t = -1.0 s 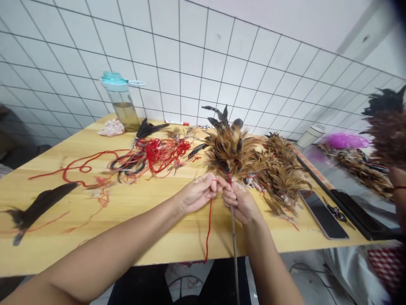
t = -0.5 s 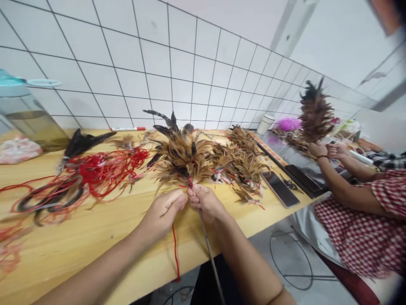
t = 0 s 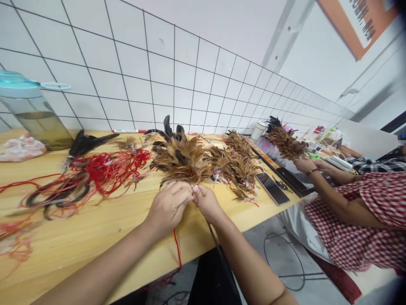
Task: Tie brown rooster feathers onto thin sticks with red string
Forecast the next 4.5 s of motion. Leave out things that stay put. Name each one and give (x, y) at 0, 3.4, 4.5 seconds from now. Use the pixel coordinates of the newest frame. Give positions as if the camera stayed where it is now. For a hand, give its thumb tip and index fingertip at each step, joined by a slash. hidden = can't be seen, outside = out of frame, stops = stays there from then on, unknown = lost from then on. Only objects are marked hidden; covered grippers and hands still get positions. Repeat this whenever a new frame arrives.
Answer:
brown and black feather duster on a thin stick: (182, 159) (156, 199) (162, 163)
long red string: (176, 241) (241, 266) (175, 222)
left hand: (190, 196)/(191, 201) (248, 237)/(248, 245) (180, 201)/(177, 209)

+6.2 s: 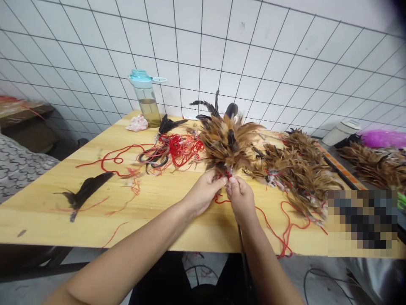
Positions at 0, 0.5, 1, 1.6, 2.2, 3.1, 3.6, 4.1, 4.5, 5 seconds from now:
brown and black feather duster on a thin stick: (228, 146) (213, 145) (225, 150) (224, 150) (225, 150) (248, 151) (334, 152) (337, 175) (283, 161) (239, 150)
long red string: (270, 222) (267, 218) (283, 223) (265, 220) (260, 213) (267, 228) (244, 205) stops
small tuft of brown feathers: hidden hidden hidden hidden hidden hidden hidden (264, 172) (257, 187) (236, 180)
left hand: (230, 178)/(227, 177) (224, 171)/(220, 180) (227, 179)/(221, 185) (232, 179)/(224, 186) (231, 180)/(225, 188) (236, 189)/(237, 195) (238, 167)/(238, 166) (271, 185)/(274, 185) (256, 187)/(261, 190) (237, 181)/(245, 183)

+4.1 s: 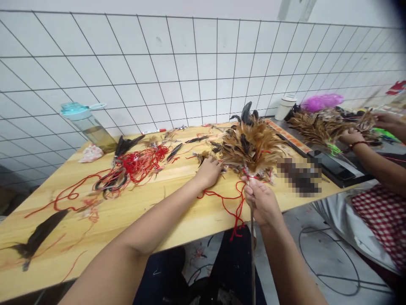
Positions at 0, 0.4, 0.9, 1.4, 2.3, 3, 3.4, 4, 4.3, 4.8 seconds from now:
brown and black feather duster on a thin stick: (250, 147) (215, 149) (174, 150) (179, 151) (192, 145) (194, 143) (195, 142) (190, 148) (187, 150) (188, 156)
long red string: (227, 203) (227, 203) (227, 203) (227, 203) (227, 203) (215, 194) (215, 194) (215, 195) (247, 196) (246, 199)
small tuft of brown feathers: (216, 161) (194, 177) (179, 177) (183, 178) hidden hidden hidden hidden hidden hidden
left hand: (224, 171)/(226, 169) (194, 178)/(198, 179) (180, 177)/(186, 177) (181, 178)/(187, 174) (185, 175)/(187, 170) (191, 178)/(191, 183) (188, 176)/(187, 181) (188, 178)/(189, 183) (189, 182)/(192, 188) (193, 187)/(192, 191)
right hand: (248, 179)/(242, 179) (216, 172)/(214, 175) (182, 176)/(189, 184) (183, 183)/(188, 187) (188, 176)/(198, 185) unknown

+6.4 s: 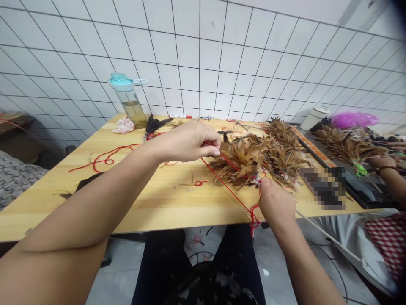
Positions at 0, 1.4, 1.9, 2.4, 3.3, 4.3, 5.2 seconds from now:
brown and black feather duster on a thin stick: (241, 161) (375, 148) (369, 147) (264, 135) (229, 133) (218, 141) (217, 139)
long red string: (228, 186) hidden (211, 186) (193, 182) (164, 176) stops
right hand: (265, 187)/(263, 188) (338, 180)/(338, 191) (327, 180)/(330, 189) (262, 181)/(263, 197) (231, 166)/(231, 177) (224, 171)/(222, 172) (218, 166)/(217, 181)

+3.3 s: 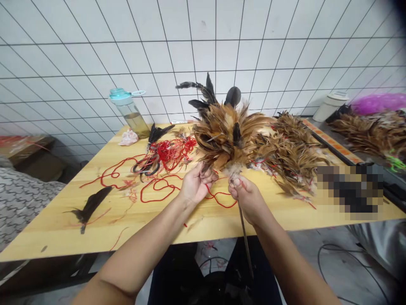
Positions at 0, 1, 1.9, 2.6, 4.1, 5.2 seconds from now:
brown and black feather duster on a thin stick: (226, 138) (218, 145) (216, 144) (220, 149) (222, 145) (212, 146)
long red string: (166, 186) (167, 187) (165, 187) (165, 186) (202, 195) (202, 195)
small bunch of brown feathers: hidden hidden hidden hidden (259, 162) (212, 167)
left hand: (203, 162)/(200, 174) (228, 171)/(224, 179) (221, 173)/(218, 175) (223, 180)/(219, 180) (250, 165)/(250, 166) (206, 160)/(215, 165)
right hand: (231, 175)/(233, 187) (227, 178)/(226, 178) (218, 174)/(219, 190) (222, 179)/(220, 189) (218, 168)/(222, 171) (217, 167)/(220, 176)

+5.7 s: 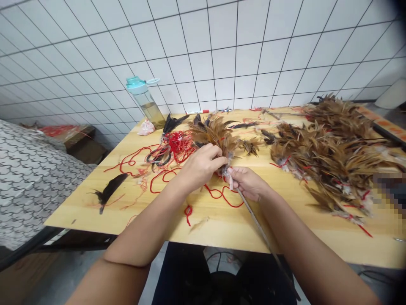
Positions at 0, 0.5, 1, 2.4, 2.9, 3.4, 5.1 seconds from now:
brown and black feather duster on a thin stick: (213, 137) (227, 135) (230, 132) (226, 131) (239, 120) (238, 128) (294, 124)
long red string: (213, 193) (213, 193) (182, 180) (179, 180) (182, 178) (181, 178) (197, 185)
small bunch of brown feathers: (221, 166) (223, 153) hidden hidden hidden hidden hidden
left hand: (223, 162)/(227, 163) (212, 149)/(216, 139) (235, 162)/(228, 170) (233, 160)/(230, 166) (242, 171)/(242, 176) (229, 166)/(231, 171) (209, 155)/(208, 157)
right hand: (225, 169)/(230, 182) (227, 165)/(231, 175) (233, 166)/(235, 176) (233, 166)/(236, 179) (244, 159)/(247, 175) (244, 164)/(249, 178) (315, 190)/(325, 215)

